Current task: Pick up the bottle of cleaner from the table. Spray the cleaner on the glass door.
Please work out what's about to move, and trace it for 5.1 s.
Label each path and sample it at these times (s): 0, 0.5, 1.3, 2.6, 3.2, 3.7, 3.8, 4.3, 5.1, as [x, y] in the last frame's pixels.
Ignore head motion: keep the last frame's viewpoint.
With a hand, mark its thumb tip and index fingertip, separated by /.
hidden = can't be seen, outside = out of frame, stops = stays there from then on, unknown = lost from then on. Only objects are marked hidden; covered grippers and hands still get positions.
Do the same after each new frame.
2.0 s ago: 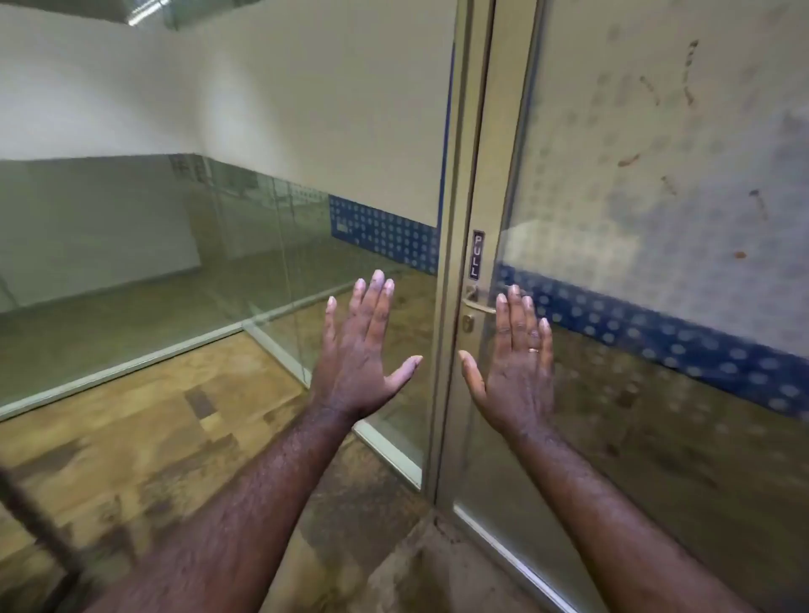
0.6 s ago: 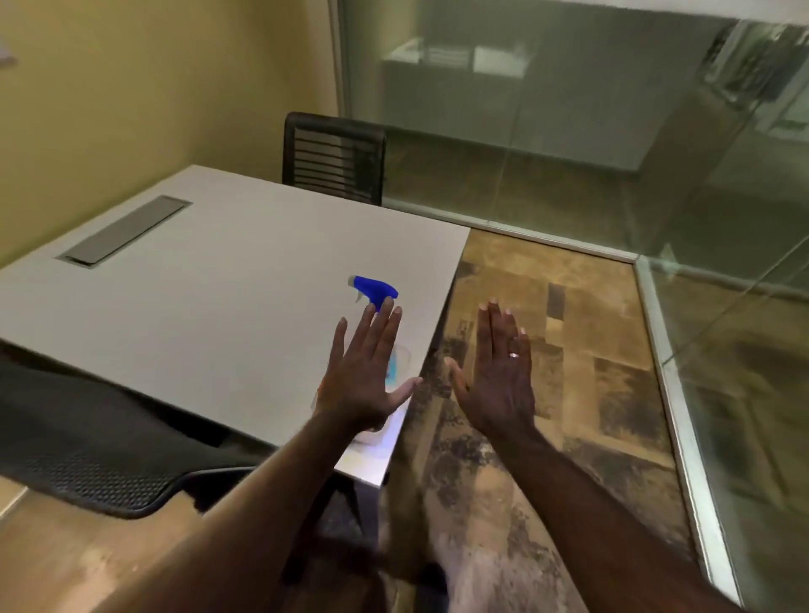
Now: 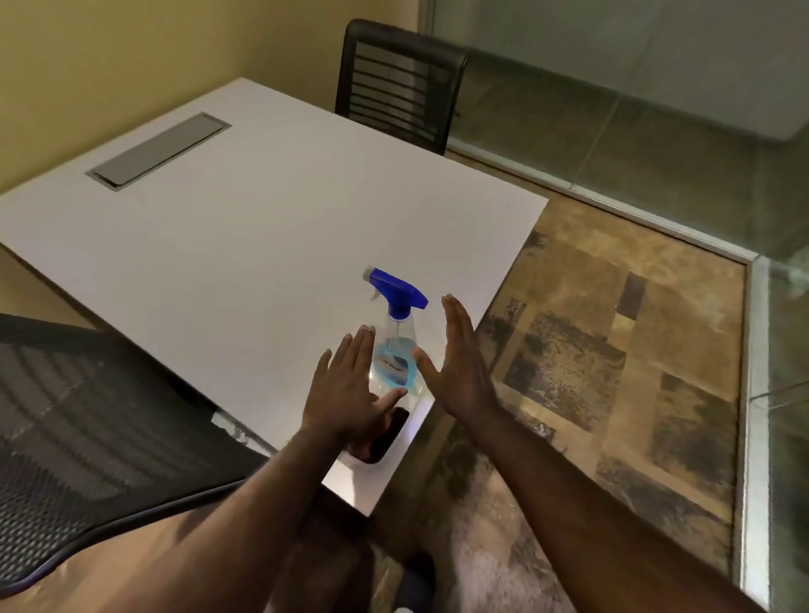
clear spray bottle with blue trigger head: [397, 335] [399, 332] [511, 339] hidden hidden hidden hidden hidden hidden
left hand: [405, 382]/[371, 326] [410, 343]/[400, 332] [544, 413]/[521, 328] unknown
right hand: [408, 347]/[441, 297] [386, 331]/[397, 316] [509, 316]/[538, 291] unknown

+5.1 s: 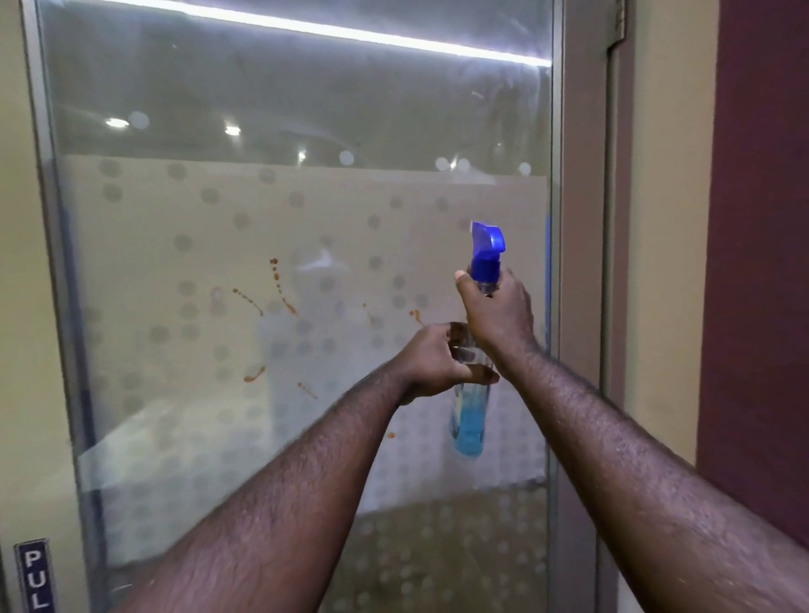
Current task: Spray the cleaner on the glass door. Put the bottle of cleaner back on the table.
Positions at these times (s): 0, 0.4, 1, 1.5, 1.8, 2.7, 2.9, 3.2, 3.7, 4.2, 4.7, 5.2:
clear spray bottle with blue trigger head: [477, 344] [510, 384] [504, 452] [469, 516] [411, 541] [263, 577] [242, 584] outside outside hidden hidden hidden
left hand: [493, 380]/[484, 350] [524, 422]/[511, 385] [522, 495]/[506, 456] [490, 559]/[475, 513] [430, 592]/[423, 549] outside/[286, 562] outside/[266, 570] outside outside unknown
right hand: [461, 271]/[472, 280] [496, 312]/[505, 319] [491, 388]/[497, 394] [451, 451]/[458, 447] [388, 483]/[394, 472] [233, 511]/[243, 507] [204, 521]/[217, 524] [134, 576]/[162, 556] outside unknown

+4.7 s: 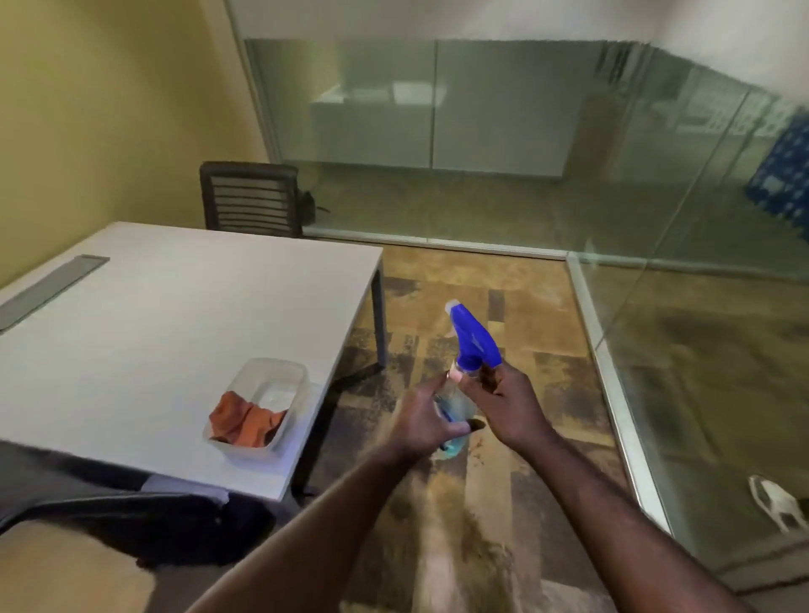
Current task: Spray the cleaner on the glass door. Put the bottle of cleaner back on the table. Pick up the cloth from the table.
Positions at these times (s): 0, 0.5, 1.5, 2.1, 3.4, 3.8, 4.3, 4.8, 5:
clear spray bottle with blue trigger head: [461, 386] [338, 332] [289, 316] [290, 324] [282, 320] stops
orange cloth with black trim: [245, 422] [245, 422] [245, 422] [245, 422] [252, 437] [252, 444] [253, 429] [274, 365] [321, 333]
left hand: [470, 430]/[460, 391] [358, 363]/[345, 339] [306, 325]/[282, 318] [306, 331]/[283, 328] [236, 401]/[233, 408] [246, 395]/[238, 406] [237, 380]/[239, 386] [250, 336]/[248, 333] [289, 314]/[286, 299]
right hand: [454, 375]/[455, 369] [328, 320]/[333, 316] [277, 310]/[277, 299] [278, 317]/[280, 309] [266, 423]/[273, 419] [265, 420]/[270, 418] [249, 399]/[252, 400] [268, 355]/[279, 352] [331, 320]/[333, 324]

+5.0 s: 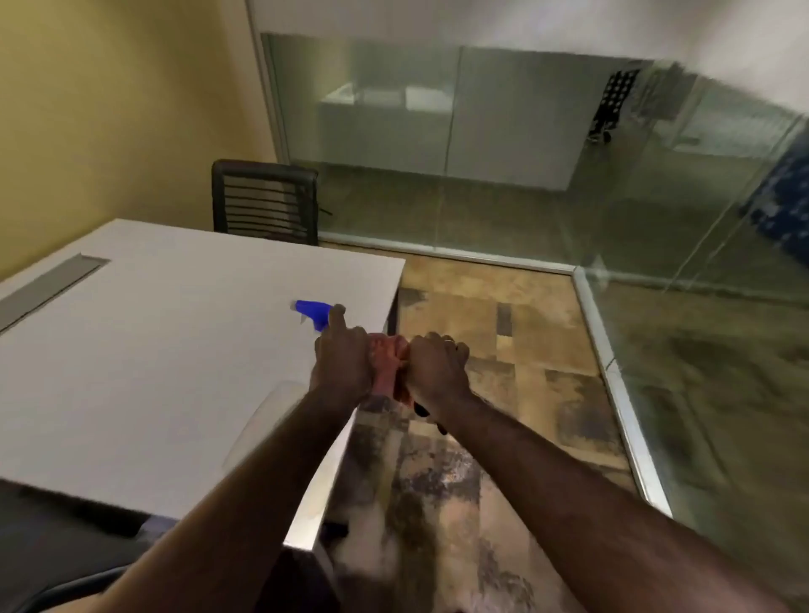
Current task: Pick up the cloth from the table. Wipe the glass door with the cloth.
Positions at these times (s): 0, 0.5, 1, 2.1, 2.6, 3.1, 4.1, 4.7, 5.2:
orange cloth with black trim: [388, 367] [729, 363] hidden hidden hidden hidden hidden hidden hidden
left hand: [359, 346]/[352, 327] [662, 328]/[662, 307] outside unknown
right hand: [406, 355]/[407, 359] [769, 372]/[778, 345] unknown

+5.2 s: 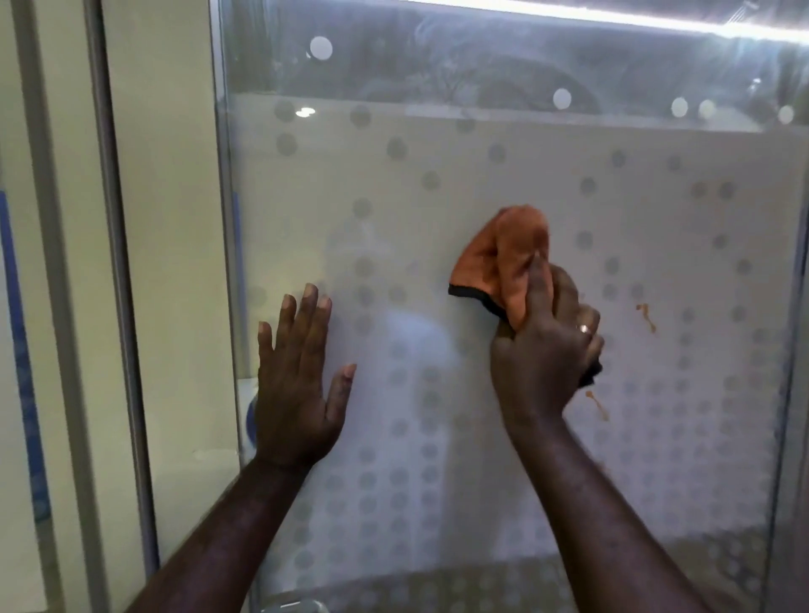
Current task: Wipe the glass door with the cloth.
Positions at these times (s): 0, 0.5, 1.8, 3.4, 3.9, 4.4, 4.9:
orange cloth with black trim: [516, 276] [456, 215] [681, 288] [551, 436] [578, 487] [605, 538] [387, 540]
left hand: [343, 352]/[318, 294] [350, 356]/[316, 293] [406, 357]/[374, 287] [446, 386]/[424, 321] unknown
right hand: [509, 331]/[534, 262] [478, 272]/[495, 208] [654, 339]/[683, 312] [557, 482]/[577, 442] unknown

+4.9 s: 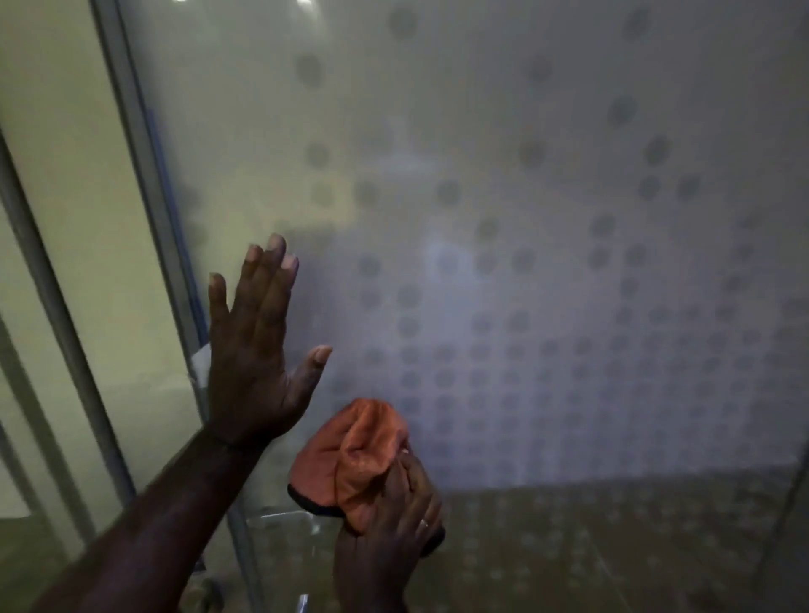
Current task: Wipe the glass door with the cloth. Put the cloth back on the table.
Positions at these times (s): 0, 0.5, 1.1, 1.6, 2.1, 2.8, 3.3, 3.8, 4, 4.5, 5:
orange cloth with black trim: [358, 465] [291, 258] [495, 61] [371, 406] outside hidden hidden hidden hidden hidden hidden
left hand: [321, 329]/[283, 248] [247, 313]/[173, 219] [263, 310]/[191, 215] [244, 433]/[264, 347] outside unknown
right hand: [362, 481]/[378, 440] [315, 297]/[310, 215] [483, 151]/[537, 40] [403, 458]/[401, 379] outside unknown

